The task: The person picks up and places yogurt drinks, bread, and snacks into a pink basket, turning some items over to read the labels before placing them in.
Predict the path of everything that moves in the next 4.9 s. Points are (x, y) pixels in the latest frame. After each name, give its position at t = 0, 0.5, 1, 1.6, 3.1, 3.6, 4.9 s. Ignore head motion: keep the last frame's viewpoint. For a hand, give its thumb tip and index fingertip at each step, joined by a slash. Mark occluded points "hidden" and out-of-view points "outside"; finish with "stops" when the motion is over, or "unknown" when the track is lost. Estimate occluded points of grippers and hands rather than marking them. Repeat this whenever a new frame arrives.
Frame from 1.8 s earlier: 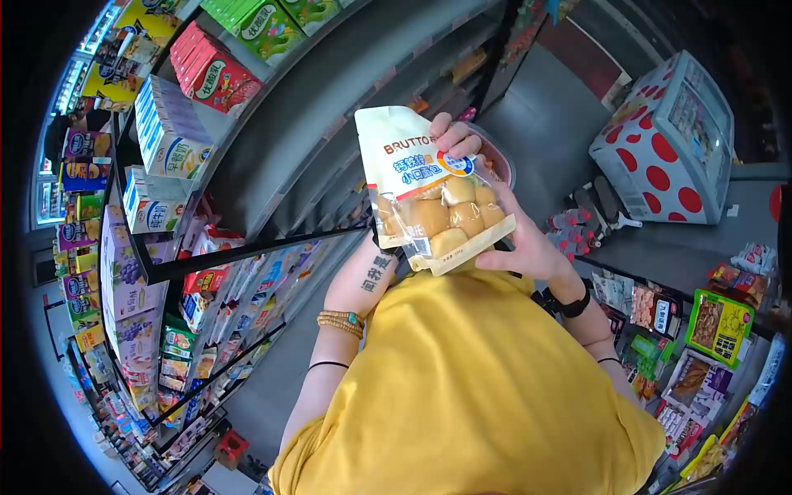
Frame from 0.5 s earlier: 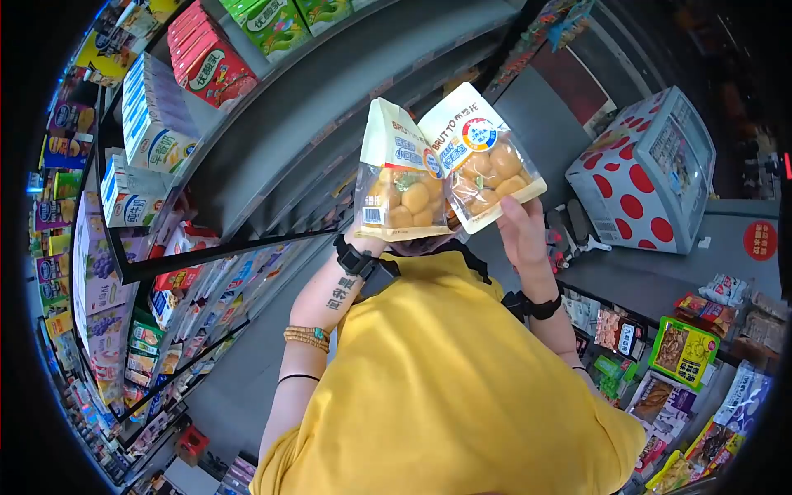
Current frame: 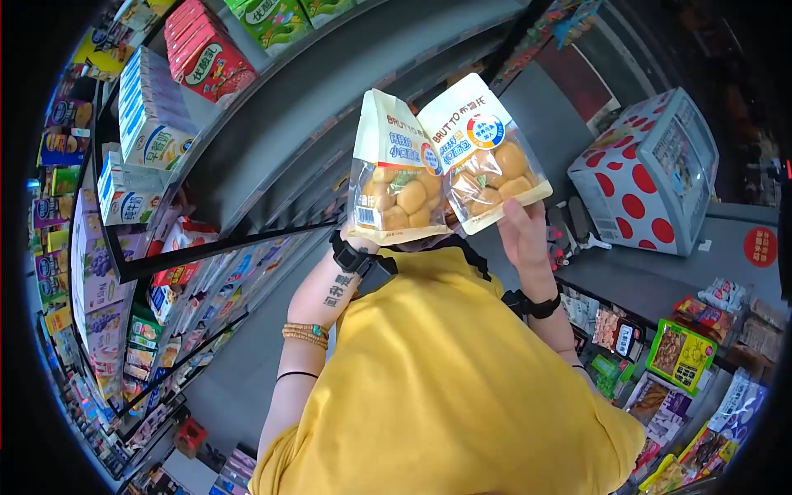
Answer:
cream BRUTTO bag of small buns: (396, 173) (393, 177) (396, 183) (397, 184) (469, 178) (458, 196) (409, 214)
cream BRUTTO bag of small buns: (485, 155) (480, 158) (475, 164) (475, 166) (471, 98) hidden hidden
left hand: (408, 154)/(433, 151) (403, 160)/(428, 156) (399, 166)/(424, 162) (399, 164)/(425, 160) (428, 142)/(435, 138) (431, 180)/(430, 171) (397, 208)/(395, 204)
right hand: (505, 202)/(510, 166) (496, 211)/(505, 173) (487, 222)/(494, 180) (487, 221)/(495, 180) (512, 199)/(480, 173) (497, 195)/(479, 181) (501, 271)/(498, 270)

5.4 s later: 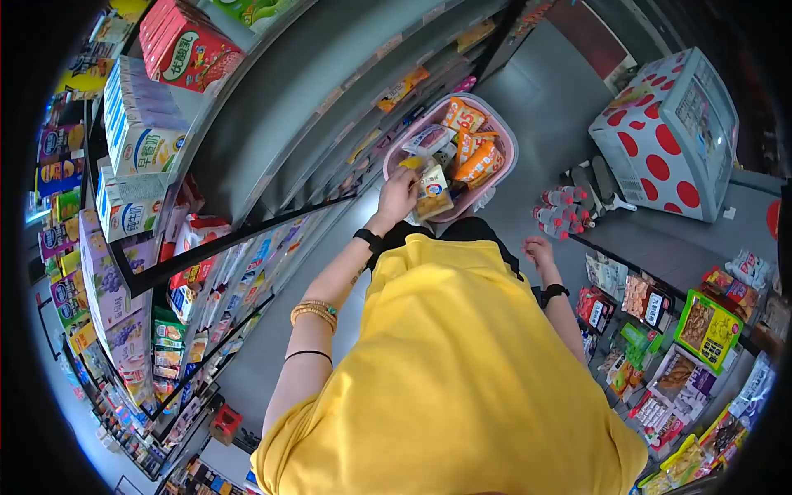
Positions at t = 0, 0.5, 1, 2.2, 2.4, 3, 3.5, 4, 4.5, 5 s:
cream BRUTTO bag of small buns: (432, 191) (430, 193) (424, 162) stops
left hand: (415, 186)/(414, 182) (413, 194)/(413, 188) (422, 178)/(421, 169) (392, 255)/(391, 256) (428, 245)/(426, 244) (589, 237)/(586, 231) (576, 246)/(574, 240) (578, 259)/(575, 256) (589, 266)/(585, 262) (595, 262)/(589, 257)
right hand: (528, 245)/(527, 240) (530, 242)/(529, 238) (526, 239)/(525, 236) (579, 197)/(589, 192) (624, 194)/(630, 189) (599, 228)/(601, 224) (583, 237)/(586, 233) (586, 252)/(588, 248) (605, 264)/(604, 259) (605, 258)/(605, 252)

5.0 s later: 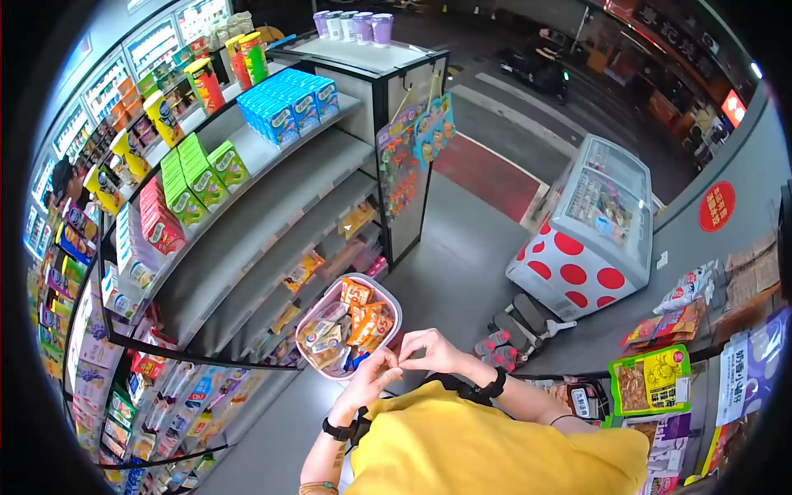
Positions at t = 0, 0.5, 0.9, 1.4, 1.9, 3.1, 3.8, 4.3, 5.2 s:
left hand: (401, 371)/(396, 369) (386, 348)/(389, 345) (373, 335)/(380, 335) (382, 335)/(384, 333) (391, 345)/(386, 342) (421, 349)/(415, 346) (396, 348)/(390, 348) (333, 298)/(320, 291) (283, 277)/(277, 275)
right hand: (405, 366)/(403, 361) (398, 342)/(398, 339) (389, 335)/(388, 331) (391, 330)/(388, 325) (397, 335)/(396, 333) (426, 341)/(425, 336) (624, 276)/(605, 289) (473, 260)/(446, 259) (480, 368)/(480, 369)

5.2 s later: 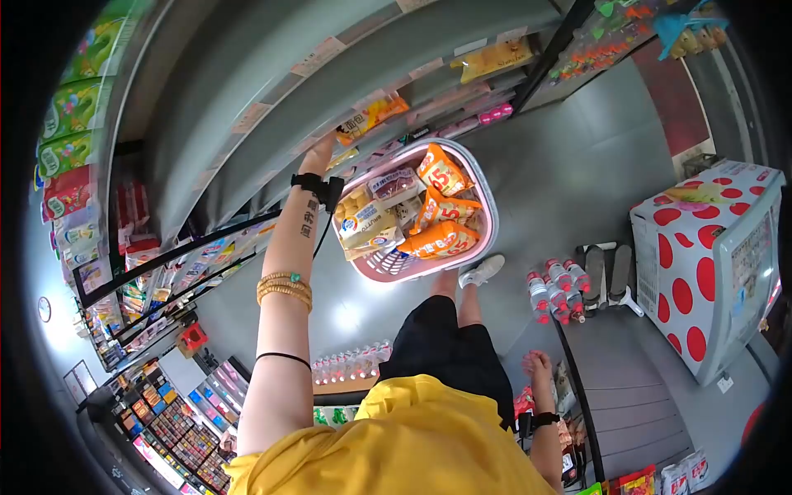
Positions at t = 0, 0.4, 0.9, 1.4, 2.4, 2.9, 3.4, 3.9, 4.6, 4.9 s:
bunch of orange bread packs: (370, 116) (371, 117) (363, 127) (362, 174) (449, 312) (403, 310) (349, 302) (334, 299) (331, 303) (321, 303)
left hand: (333, 115)/(325, 108) (335, 118)/(332, 110) (333, 122)/(334, 113) (356, 181)/(353, 162) (425, 339)/(431, 297) (412, 319)/(404, 288) (362, 289)/(364, 280) (362, 296)/(352, 278) (369, 305)/(348, 270) (369, 299)/(343, 266)
right hand: (533, 355)/(532, 353) (529, 344)/(528, 342) (529, 341)/(528, 338) (524, 329)/(522, 324) (510, 281)/(524, 247) (459, 286)/(451, 265) (400, 282)/(400, 275) (390, 273)/(385, 275) (400, 267)/(393, 272) (398, 259)/(390, 263)

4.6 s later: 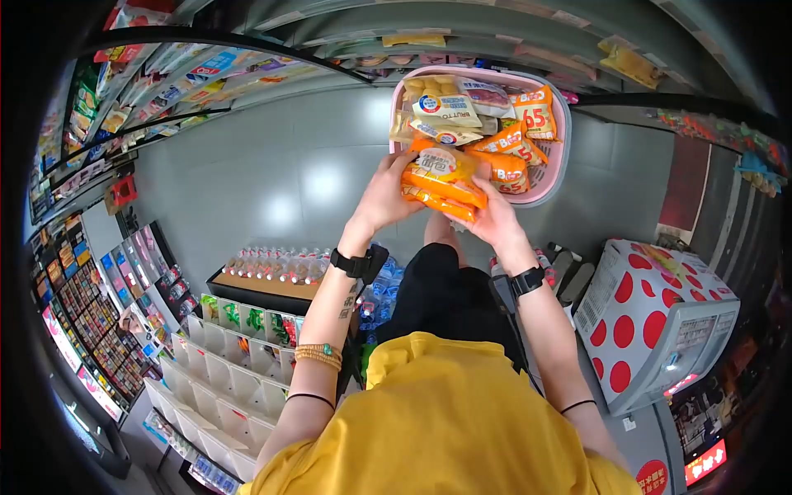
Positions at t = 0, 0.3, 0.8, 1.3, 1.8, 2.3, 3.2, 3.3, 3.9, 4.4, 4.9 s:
bunch of orange bread packs: (445, 179) (445, 173) (445, 179) (438, 172) (447, 158) (451, 163) (439, 161) stops
left hand: (422, 204)/(416, 153) (428, 196)/(420, 144) (421, 184)/(438, 158) (419, 177)/(429, 151) (430, 176)/(430, 140) (442, 199)/(441, 144) (373, 237)/(363, 236) (373, 239)/(365, 237) (410, 211)/(400, 200) (394, 215)/(385, 210) (421, 241)/(412, 239)
right hand: (478, 178)/(458, 180) (482, 169)/(462, 168) (468, 177)/(454, 184) (518, 187)/(517, 167) (546, 187)/(550, 163) (545, 274)/(552, 260) unknown

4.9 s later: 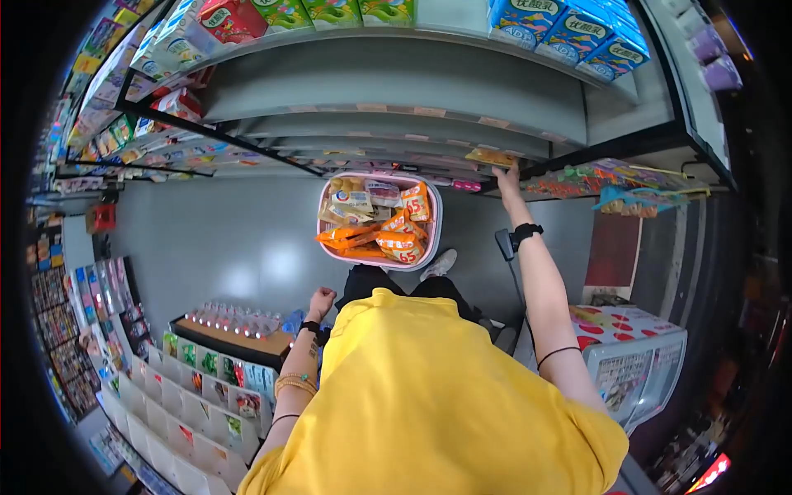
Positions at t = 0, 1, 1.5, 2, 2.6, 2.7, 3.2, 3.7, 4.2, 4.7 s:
bunch of yellow and brown cake packs: (491, 157) (483, 153) (478, 161) (464, 191) (404, 215) (405, 208) stops
left hand: (334, 293)/(330, 292) (372, 357)/(367, 359) (370, 351)/(366, 353) (367, 344)/(363, 345) (370, 353)/(368, 354) (373, 358)/(371, 359) (380, 369)/(376, 368) (362, 350)/(360, 350) (363, 347)/(359, 349) (358, 337)/(355, 339)
right hand: (492, 167)/(512, 156) (501, 144)/(501, 140) (495, 150)/(495, 146) (481, 191)/(475, 186) (400, 220)/(385, 203) (399, 215)/(383, 197) (395, 214)/(388, 185) (420, 183)/(424, 172) (466, 244)/(468, 241) (470, 211)/(472, 205)

